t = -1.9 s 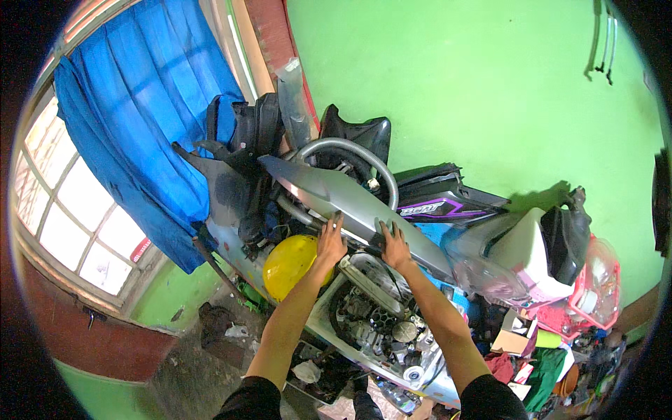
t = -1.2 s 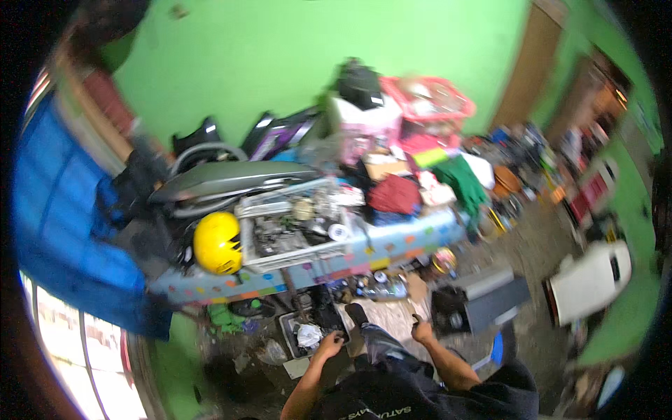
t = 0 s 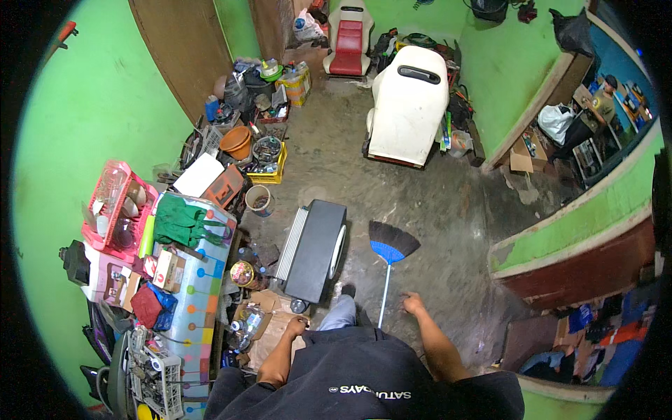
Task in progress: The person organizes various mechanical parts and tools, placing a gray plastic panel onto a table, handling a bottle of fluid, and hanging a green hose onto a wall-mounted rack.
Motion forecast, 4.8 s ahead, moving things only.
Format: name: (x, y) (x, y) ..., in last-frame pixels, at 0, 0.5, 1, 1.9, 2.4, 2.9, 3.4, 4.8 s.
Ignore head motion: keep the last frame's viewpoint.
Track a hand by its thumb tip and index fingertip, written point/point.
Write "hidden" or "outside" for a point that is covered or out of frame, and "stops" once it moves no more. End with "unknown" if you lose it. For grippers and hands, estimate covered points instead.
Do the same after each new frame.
gray plastic body panel: hidden hidden hidden (446, 38) (446, 38) (446, 38) (446, 38) (459, 50)
left hand: (306, 321)/(307, 318) (328, 238)/(328, 239) (314, 169)/(316, 170) (307, 84)/(311, 90) (342, 62)/(344, 66) (394, 55)/(395, 57) (404, 51)/(405, 53) (438, 59)/(438, 60)
right hand: (404, 301)/(398, 296) (407, 211)/(404, 208) (381, 147)/(380, 150) (376, 99)/(375, 102) (390, 92)/(391, 96) (423, 84)/(426, 86) (433, 75)/(435, 80) (456, 68)/(463, 67)

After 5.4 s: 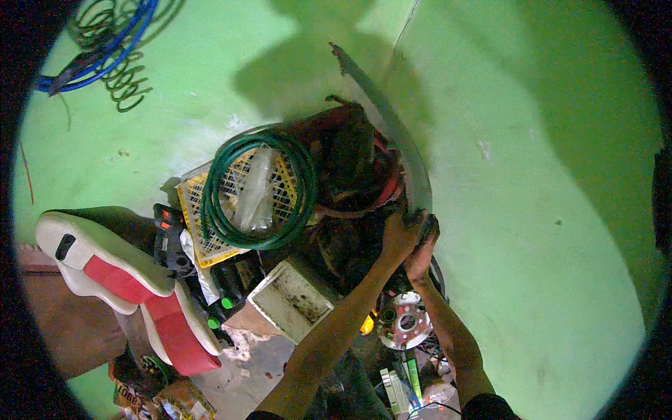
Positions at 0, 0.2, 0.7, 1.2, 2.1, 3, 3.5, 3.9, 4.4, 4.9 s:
gray plastic body panel: (407, 160) (366, 188) (121, 374) hidden hidden hidden hidden hidden hidden hidden
left hand: (427, 213)/(415, 205) (394, 241)/(392, 233) (227, 389)/(230, 365) unknown
right hand: (414, 237)/(431, 218) (397, 259)/(424, 236) (322, 354)/(327, 343) (212, 417)/(177, 385) outside unknown

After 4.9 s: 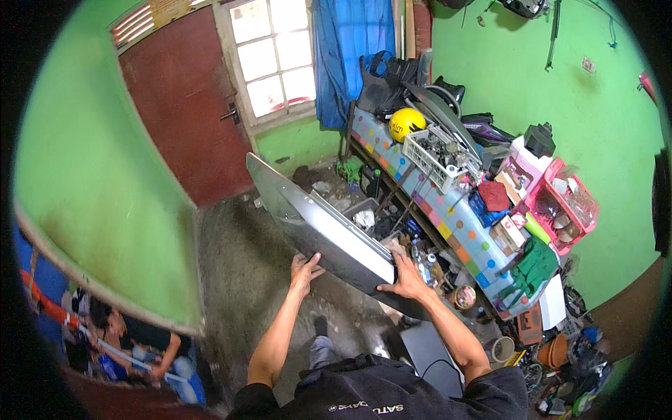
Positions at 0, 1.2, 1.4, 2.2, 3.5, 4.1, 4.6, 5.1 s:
gray plastic body panel: (331, 236) (358, 111) (372, 108) (436, 103) (434, 137) (449, 131) stops
left hand: (318, 255)/(307, 255) (332, 95)/(333, 96) (344, 87)/(346, 90) (405, 74)/(407, 81) (414, 108)/(420, 101) (392, 112)/(397, 105) (308, 149)/(308, 151) (345, 175)/(344, 177)
right hand: (381, 289)/(396, 251) (346, 116)/(366, 102) (351, 108)/(370, 97) (425, 96)/(438, 81) (445, 126)/(449, 116) (406, 119)/(415, 115) (284, 204)/(284, 211) (300, 234)/(302, 239)

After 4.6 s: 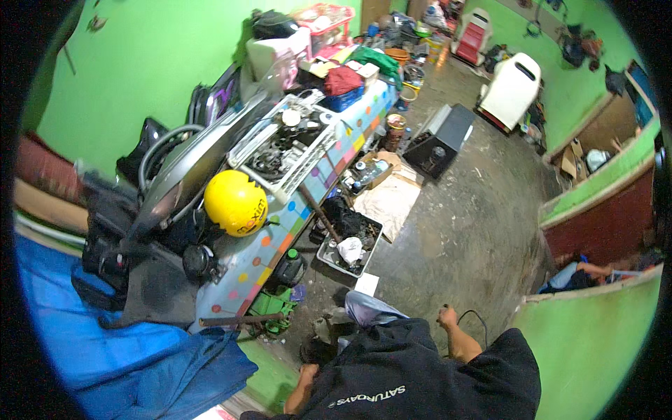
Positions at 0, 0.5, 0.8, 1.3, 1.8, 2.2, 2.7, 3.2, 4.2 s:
left hand: (319, 361)/(317, 361) (351, 273)/(352, 273) (433, 211)/(428, 207) (421, 210)/(422, 213) (482, 129)/(479, 130) (471, 129)/(467, 132) (455, 87)/(453, 87) (446, 56)/(445, 57) (484, 53)/(482, 55)
right hand: (438, 308)/(441, 304) (448, 267)/(448, 265) (481, 265)/(478, 266) (512, 227)/(510, 230) (517, 174)/(518, 179) (518, 139)/(517, 142) (502, 98)/(499, 99) (480, 85)/(479, 87) (493, 77)/(493, 79)

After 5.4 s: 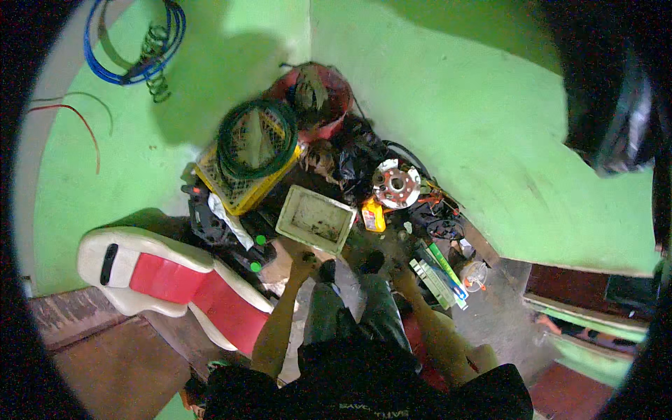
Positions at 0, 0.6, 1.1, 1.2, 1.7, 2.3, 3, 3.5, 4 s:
white foam box: (316, 220) (313, 220) (301, 202) (296, 205) (304, 207) stops
orange caulking gun: (428, 198) (428, 198) (428, 198) (428, 198) (428, 198) (420, 198) (421, 213) (424, 221) (414, 241)
left hand: (313, 266)/(313, 261) (320, 243)/(309, 240) (292, 231)/(274, 227) (295, 231)/(276, 228) (386, 241)/(383, 227) (417, 215)/(414, 203) (415, 218)/(415, 207) (418, 228)/(420, 217) (408, 247)/(411, 235)
right hand: (387, 281)/(386, 269) (350, 215)/(358, 202) (335, 217)/(348, 204) (336, 220)/(349, 207) (421, 230)/(427, 224) (437, 210)/(438, 208) (427, 236)/(425, 233) (433, 223)/(426, 221) (419, 240)/(415, 237)

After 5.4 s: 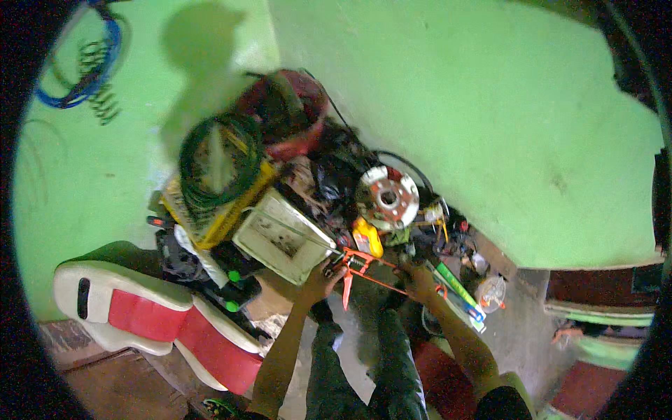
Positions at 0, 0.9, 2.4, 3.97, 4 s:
orange caulking gun: (362, 268) (164, 329) (206, 285) (203, 146) (202, 146)
left hand: (337, 274)/(332, 262) (172, 386)/(140, 362) (207, 310)/(193, 289) (204, 179)/(188, 167) (206, 179)/(191, 167)
right hand: (396, 273)/(394, 264) (351, 359)/(338, 316) (260, 343)/(259, 307) (216, 165)/(211, 153) (220, 167)/(216, 155)

